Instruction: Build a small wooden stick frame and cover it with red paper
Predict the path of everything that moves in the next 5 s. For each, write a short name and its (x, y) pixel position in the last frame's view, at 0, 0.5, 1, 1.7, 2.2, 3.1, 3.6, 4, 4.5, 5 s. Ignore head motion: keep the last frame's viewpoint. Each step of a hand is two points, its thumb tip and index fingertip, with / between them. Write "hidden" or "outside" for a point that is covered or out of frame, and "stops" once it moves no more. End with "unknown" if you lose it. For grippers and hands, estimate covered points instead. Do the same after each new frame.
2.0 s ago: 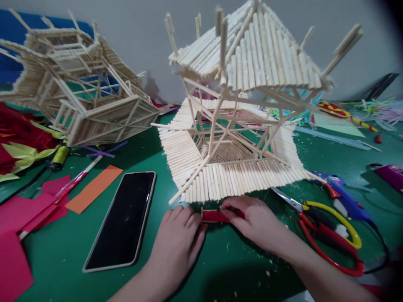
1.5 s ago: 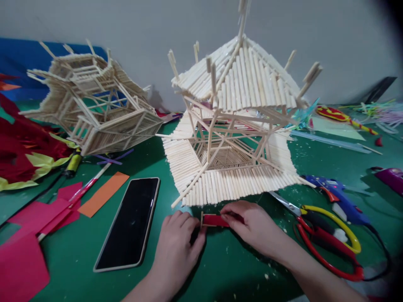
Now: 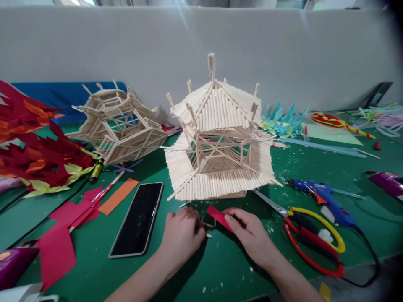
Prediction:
red paper strip: (224, 220) (236, 221) (225, 222) (227, 218) (231, 225) (227, 223) stops
small wooden stick frame: (207, 226) (211, 228) (216, 228) (219, 224) (211, 220) (210, 218) stops
left hand: (199, 224)/(201, 229) (207, 222)/(206, 229) (215, 222)/(213, 228) (219, 218)/(222, 226) (211, 215)/(216, 220) (208, 217)/(215, 219) (207, 216)/(214, 218) (208, 217)/(216, 215) (209, 217)/(216, 219) (214, 222)/(216, 221)
right hand: (227, 216)/(220, 220) (238, 215)/(231, 222) (228, 221)/(223, 225) (226, 211)/(224, 219) (234, 222)/(231, 225) (229, 220)/(225, 220) (230, 221)/(223, 216) (228, 221)/(222, 218) stops

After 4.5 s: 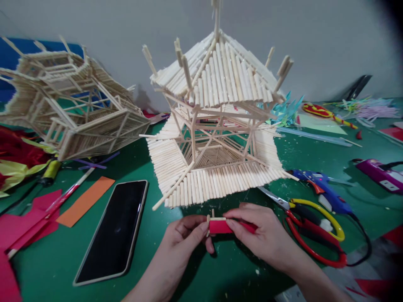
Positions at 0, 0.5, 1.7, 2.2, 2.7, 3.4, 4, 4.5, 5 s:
red paper strip: (231, 227) (229, 227) (227, 225) (226, 225) (228, 224) (227, 225) (237, 221) (279, 226) (275, 220)
small wooden stick frame: (211, 223) (211, 221) (207, 220) (208, 222) (208, 220) (207, 221) (209, 217) (244, 226) (244, 223)
left hand: (208, 221)/(216, 222) (216, 228)/(217, 226) (210, 223)/(214, 231) (211, 224)/(216, 237) (209, 220)/(217, 233) (211, 223)/(217, 233) (212, 219)/(216, 229) (252, 234)/(257, 248) (251, 228)/(256, 240)
right hand: (232, 222)/(222, 220) (230, 221)/(222, 223) (220, 225)/(214, 215) (221, 221)/(220, 226) (222, 218)/(221, 226) (220, 219)/(217, 223) (281, 220)/(279, 204) (264, 233)/(257, 248) (262, 227)/(261, 245)

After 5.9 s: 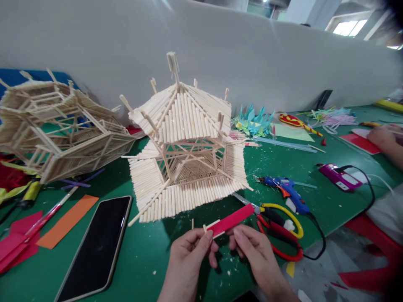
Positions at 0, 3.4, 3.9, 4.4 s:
red paper strip: (231, 221) (232, 232) stops
small wooden stick frame: (209, 228) (209, 246) stops
red and yellow scissors: (270, 220) hidden (256, 272) (256, 272)
left hand: (215, 230)/(218, 242) (215, 252)/(217, 258) (216, 252)/(217, 255) (216, 249)/(218, 254)

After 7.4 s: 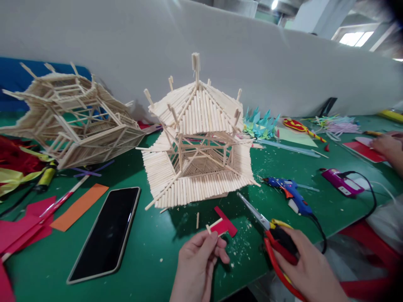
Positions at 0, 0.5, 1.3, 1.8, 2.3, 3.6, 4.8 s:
small red paper piece: (219, 228) (196, 227) (206, 219) (201, 221) (202, 221) (202, 221) (203, 225)
small wooden stick frame: (212, 227) (190, 226) (200, 217) (196, 218) (196, 219) stops
red and yellow scissors: (275, 237) (274, 216) stops
left hand: (221, 232)/(222, 241) (196, 231)/(197, 237) (204, 218)/(207, 228) (201, 222)/(205, 226) (202, 221)/(207, 228) (197, 218)/(203, 228) (203, 222)/(210, 234)
right hand: (275, 246)/(276, 228) (246, 226)/(246, 212) (220, 212)/(217, 209) (209, 217)/(211, 219) (208, 217)/(211, 220) (208, 217)/(206, 224) (205, 222)/(209, 226)

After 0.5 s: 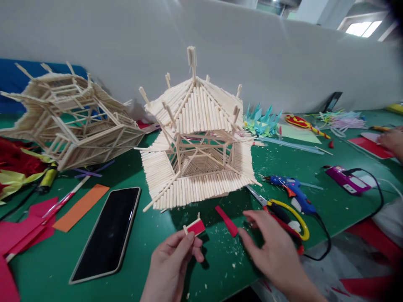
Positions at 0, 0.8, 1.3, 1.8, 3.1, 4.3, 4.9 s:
small red paper piece: (196, 228) (207, 219) (202, 221) (203, 222) (202, 222) (204, 226) (205, 223)
small wooden stick frame: (190, 227) (200, 217) (196, 219) (197, 220) stops
left hand: (196, 232)/(198, 238) (205, 219)/(208, 228) (202, 223)/(206, 227) (203, 222)/(207, 228) (198, 218)/(204, 229) (203, 223)/(211, 235) (197, 217)/(204, 219)
right hand: (248, 227)/(248, 212) (220, 213)/(218, 210) (209, 217)/(211, 220) (208, 217)/(211, 221) (209, 217)/(207, 225) (206, 223)/(209, 226) (207, 220)/(210, 224)

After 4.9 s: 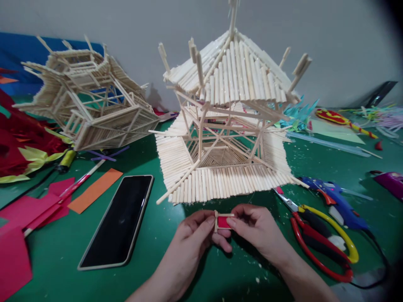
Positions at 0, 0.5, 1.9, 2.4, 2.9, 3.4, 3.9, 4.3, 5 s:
small red paper piece: (224, 222) (232, 217) (239, 212) (239, 212) (239, 212) (245, 213) (240, 223) (237, 222) (235, 222)
small wooden stick frame: (218, 221) (214, 216) (218, 217) (222, 221) (225, 240) (222, 245) (218, 250) stops
blue hot glue gun: (332, 196) (332, 196) (334, 195) (378, 193) (361, 205) (341, 220) (313, 233) (310, 233) (303, 238)
left hand: (216, 215)/(224, 218) (213, 214)/(216, 219) (214, 216)/(217, 216) (218, 219)/(221, 222) (224, 227)/(222, 224) (241, 212)/(243, 223) (237, 220)/(244, 229) (234, 218)/(241, 227) (232, 217)/(236, 226)
right hand: (228, 219)/(230, 224) (236, 214)/(239, 220) (334, 203)/(340, 197) (363, 210)/(361, 213) unknown

